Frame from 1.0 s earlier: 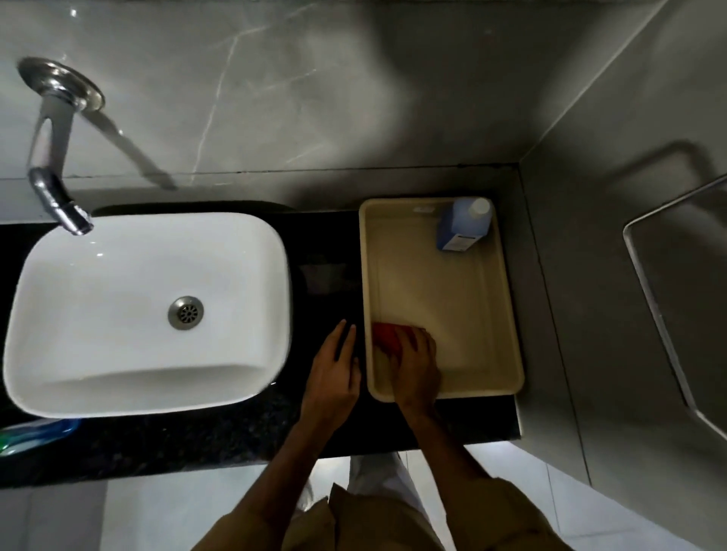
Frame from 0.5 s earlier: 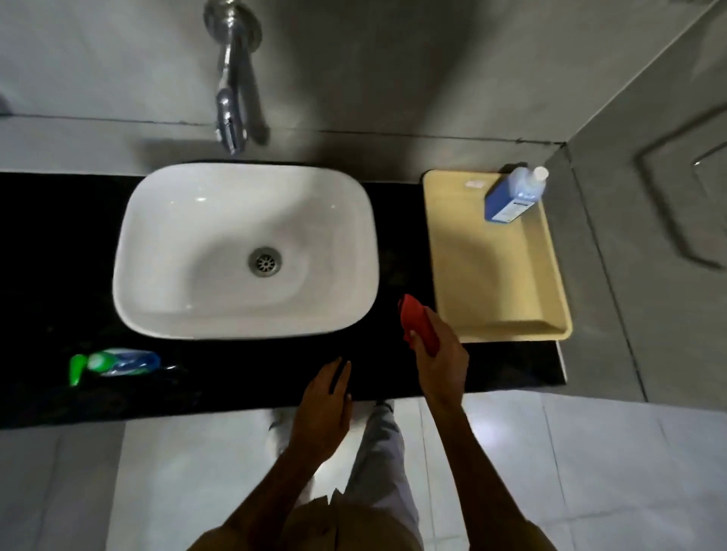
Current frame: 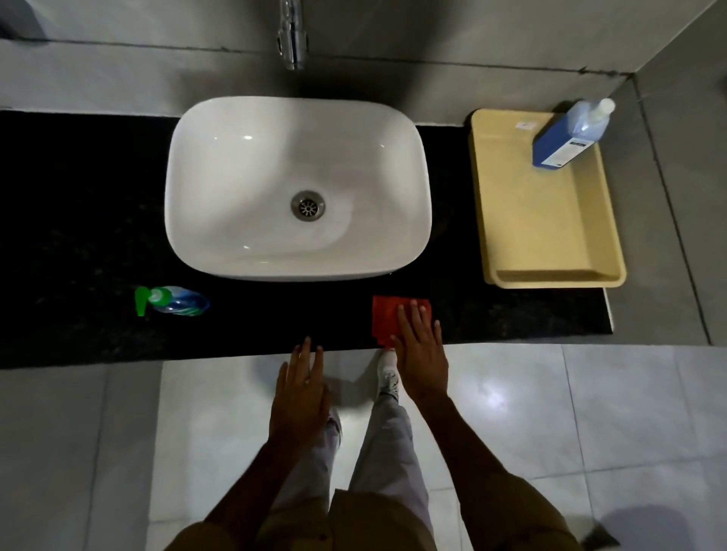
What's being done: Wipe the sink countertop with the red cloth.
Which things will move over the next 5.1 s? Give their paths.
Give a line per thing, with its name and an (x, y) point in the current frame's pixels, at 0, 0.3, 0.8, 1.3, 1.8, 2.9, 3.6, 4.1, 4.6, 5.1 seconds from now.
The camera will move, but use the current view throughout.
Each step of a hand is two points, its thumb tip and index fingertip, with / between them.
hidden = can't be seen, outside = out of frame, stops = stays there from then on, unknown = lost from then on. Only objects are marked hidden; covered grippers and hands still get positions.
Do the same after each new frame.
red cloth: (399, 318) (378, 323) (358, 319) (317, 315) (321, 306) (405, 307) (421, 311) (523, 222) (507, 242) (513, 240)
left hand: (326, 381)/(317, 347) (318, 388)/(303, 352) (303, 389)/(287, 354) (268, 390)/(248, 357) (273, 387)/(251, 355) (342, 383)/(332, 347) (399, 370)/(386, 334) (486, 307)/(481, 269) (504, 298)/(500, 253) (516, 295)/(504, 250)
right hand: (397, 337)/(406, 309) (371, 344)/(381, 313) (356, 339)/(364, 307) (311, 333)/(324, 300) (312, 321)/(327, 290) (401, 327)/(408, 295) (429, 332)/(428, 301) (527, 235)/(542, 207) (508, 263)/(510, 233) (508, 254)/(514, 230)

